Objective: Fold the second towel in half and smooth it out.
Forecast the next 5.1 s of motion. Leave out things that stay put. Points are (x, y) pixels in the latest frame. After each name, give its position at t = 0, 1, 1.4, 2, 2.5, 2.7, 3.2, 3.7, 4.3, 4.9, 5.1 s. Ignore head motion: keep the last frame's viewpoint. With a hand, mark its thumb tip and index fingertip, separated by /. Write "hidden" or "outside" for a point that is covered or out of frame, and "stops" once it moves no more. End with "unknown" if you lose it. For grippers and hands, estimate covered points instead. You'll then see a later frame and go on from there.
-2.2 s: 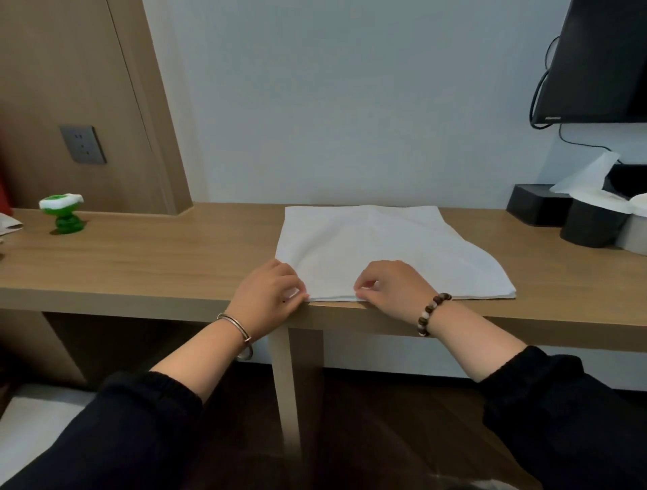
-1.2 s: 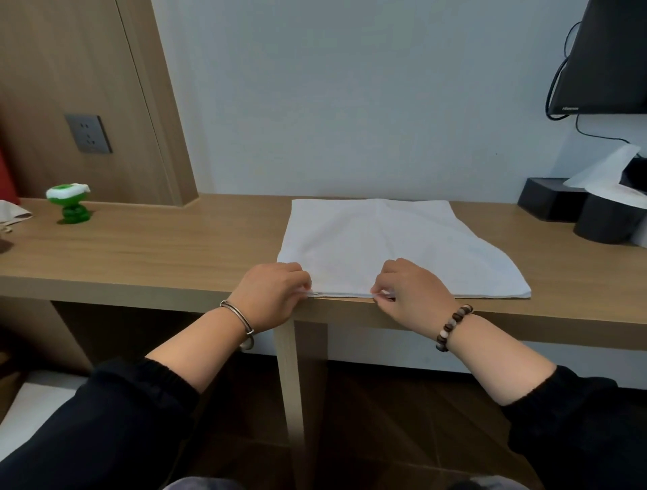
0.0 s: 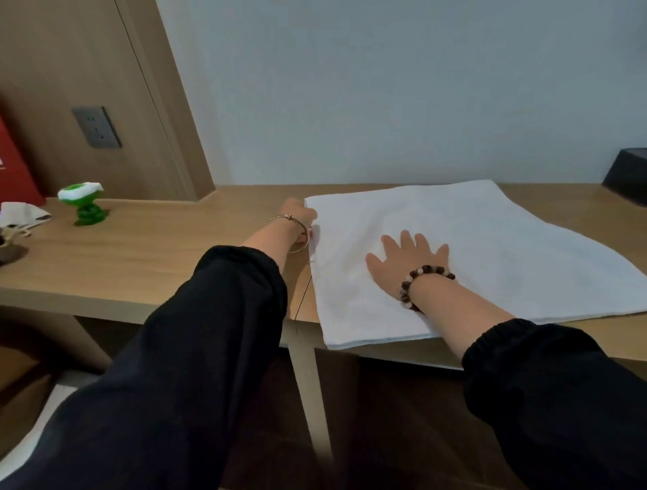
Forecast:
white towel: (445, 253) (440, 252) (436, 251) (385, 268) (368, 258) (366, 258) (367, 258) (373, 258) (430, 248) (420, 241) (421, 243)
left hand: (309, 219)/(312, 217) (354, 269)/(347, 247) (351, 279)/(346, 252) (348, 268)/(334, 249) (360, 259)/(347, 246) (374, 270)/(360, 246) (376, 270)/(360, 245) (377, 272)/(365, 246) (368, 264)/(362, 251) (308, 296)/(314, 269) (305, 300)/(312, 279)
right hand: (372, 253)/(385, 235) (376, 252)/(387, 233) (436, 255)/(430, 240) (413, 247)/(418, 266) (413, 250)/(388, 241) (499, 265)/(464, 241) (541, 247)/(533, 255) (465, 261)/(457, 244) (433, 252)/(442, 252) (415, 254)/(411, 251) (353, 279)/(345, 276)

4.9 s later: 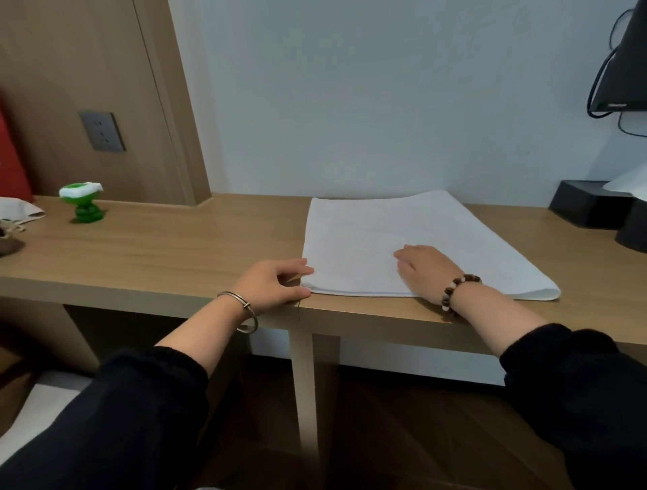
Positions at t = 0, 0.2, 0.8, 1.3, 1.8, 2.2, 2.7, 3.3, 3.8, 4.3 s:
left hand: (308, 289)/(314, 267) (306, 293)/(312, 275) (306, 294)/(309, 282) (304, 292)/(311, 280) (305, 290)/(315, 285) (345, 273)/(342, 278) (378, 291)/(377, 290) (364, 266)/(364, 283) (386, 275)/(383, 254) (385, 274)/(380, 253)
right hand: (400, 257)/(395, 256) (348, 275)/(341, 273) (330, 280)/(329, 284) (328, 285)/(330, 289) (366, 294)/(367, 300) (396, 274)/(396, 279) (406, 288)/(407, 293) (427, 282)/(417, 290) (488, 282)/(496, 275) (457, 275)/(463, 259)

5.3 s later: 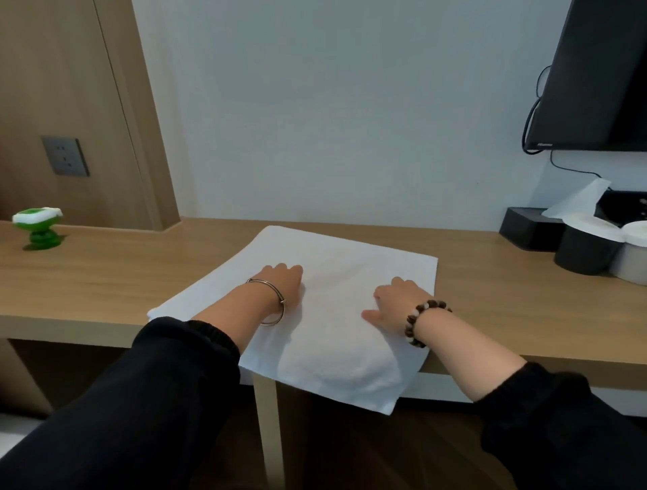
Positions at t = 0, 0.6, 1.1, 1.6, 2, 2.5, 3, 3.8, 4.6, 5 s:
white towel: (323, 303) (341, 288) (358, 287) (350, 276) (352, 278) (350, 274) (349, 284) (350, 287) (356, 284) (356, 284)
left hand: (300, 285)/(294, 283) (282, 279)/(284, 275) (302, 275)/(306, 281) (296, 290)/(296, 285) (293, 295)/(295, 276) (294, 274)/(290, 271) (310, 264)/(306, 249) stops
right hand: (361, 309)/(381, 306) (368, 268)/(373, 272) (379, 263)/(384, 240) (364, 277)/(366, 256) (370, 293)/(375, 276) (398, 277)/(401, 286) (364, 262)/(366, 250) (346, 243)/(351, 231) (412, 256)/(424, 247) (399, 270)/(405, 257)

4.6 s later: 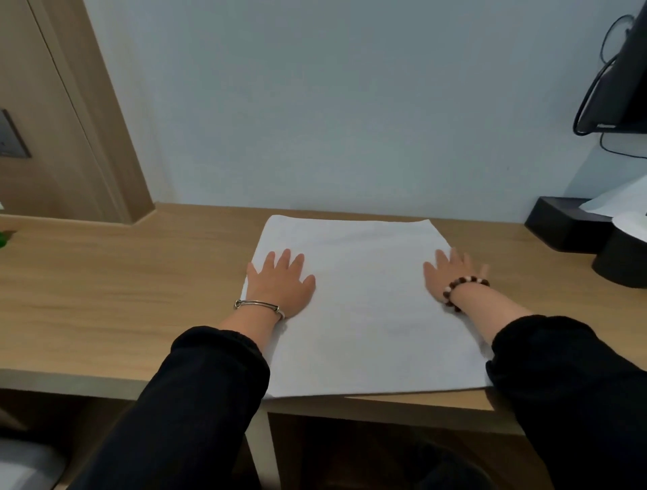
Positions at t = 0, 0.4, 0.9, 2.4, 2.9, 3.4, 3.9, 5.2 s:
white towel: (364, 301) (364, 301) (364, 301) (355, 299) (355, 290) (361, 252) (362, 277) (364, 277)
left hand: (308, 273)/(299, 251) (307, 272)/(301, 250) (314, 277)/(314, 254) (286, 226)/(283, 221) (269, 214)/(270, 212) (258, 180)/(262, 179) (296, 271)/(300, 264) (307, 279)/(317, 285)
right hand: (429, 262)/(441, 248) (414, 281)/(421, 262) (377, 250)/(387, 226) (420, 226)/(415, 219) (421, 223)/(418, 221) (454, 186)/(451, 182) (436, 275)/(423, 267) (403, 284)/(406, 293)

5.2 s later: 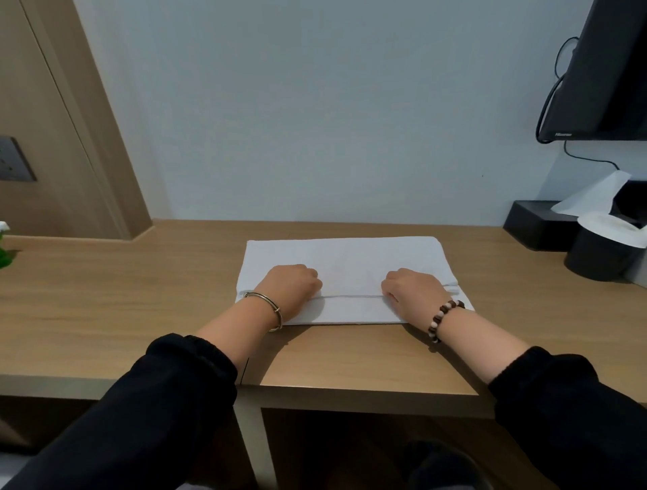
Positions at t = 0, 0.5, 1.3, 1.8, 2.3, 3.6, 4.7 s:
left hand: (297, 284)/(307, 290) (327, 285)/(325, 297) (329, 282)/(333, 287) (285, 284)/(285, 287) (252, 288)/(249, 292) (257, 305)/(265, 303) (293, 320)/(305, 314)
right hand: (387, 286)/(390, 294) (436, 282)/(423, 281) (444, 284)/(444, 295) (443, 283)/(444, 293) (438, 281)/(436, 289) (414, 292)/(404, 294) (390, 308)/(356, 289)

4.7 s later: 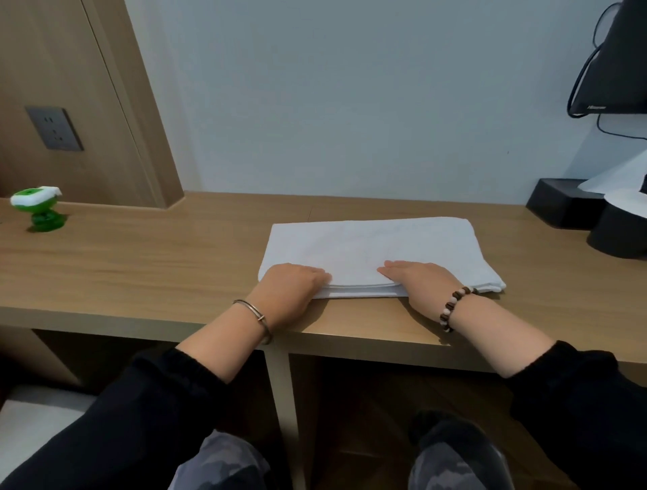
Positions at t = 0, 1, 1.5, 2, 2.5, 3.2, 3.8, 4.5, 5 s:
white towel: (374, 257) (381, 258) (384, 254) (386, 253) (388, 258) (386, 254) (388, 256) (378, 261) (378, 261)
left hand: (318, 279)/(329, 275) (309, 292)/(317, 289) (319, 278)/(332, 268) (314, 280)/(332, 265) (326, 288)/(332, 280) (278, 238)/(281, 230) (287, 230)/(286, 231) (321, 252)/(309, 240) (323, 255)/(317, 237)
right hand: (409, 274)/(376, 256) (424, 269)/(388, 251) (413, 277)/(386, 258) (413, 278)/(386, 257) (367, 244)/(369, 232) (358, 249)/(363, 231) (358, 248)/(362, 232) (351, 251)/(360, 237) (419, 237)/(424, 223)

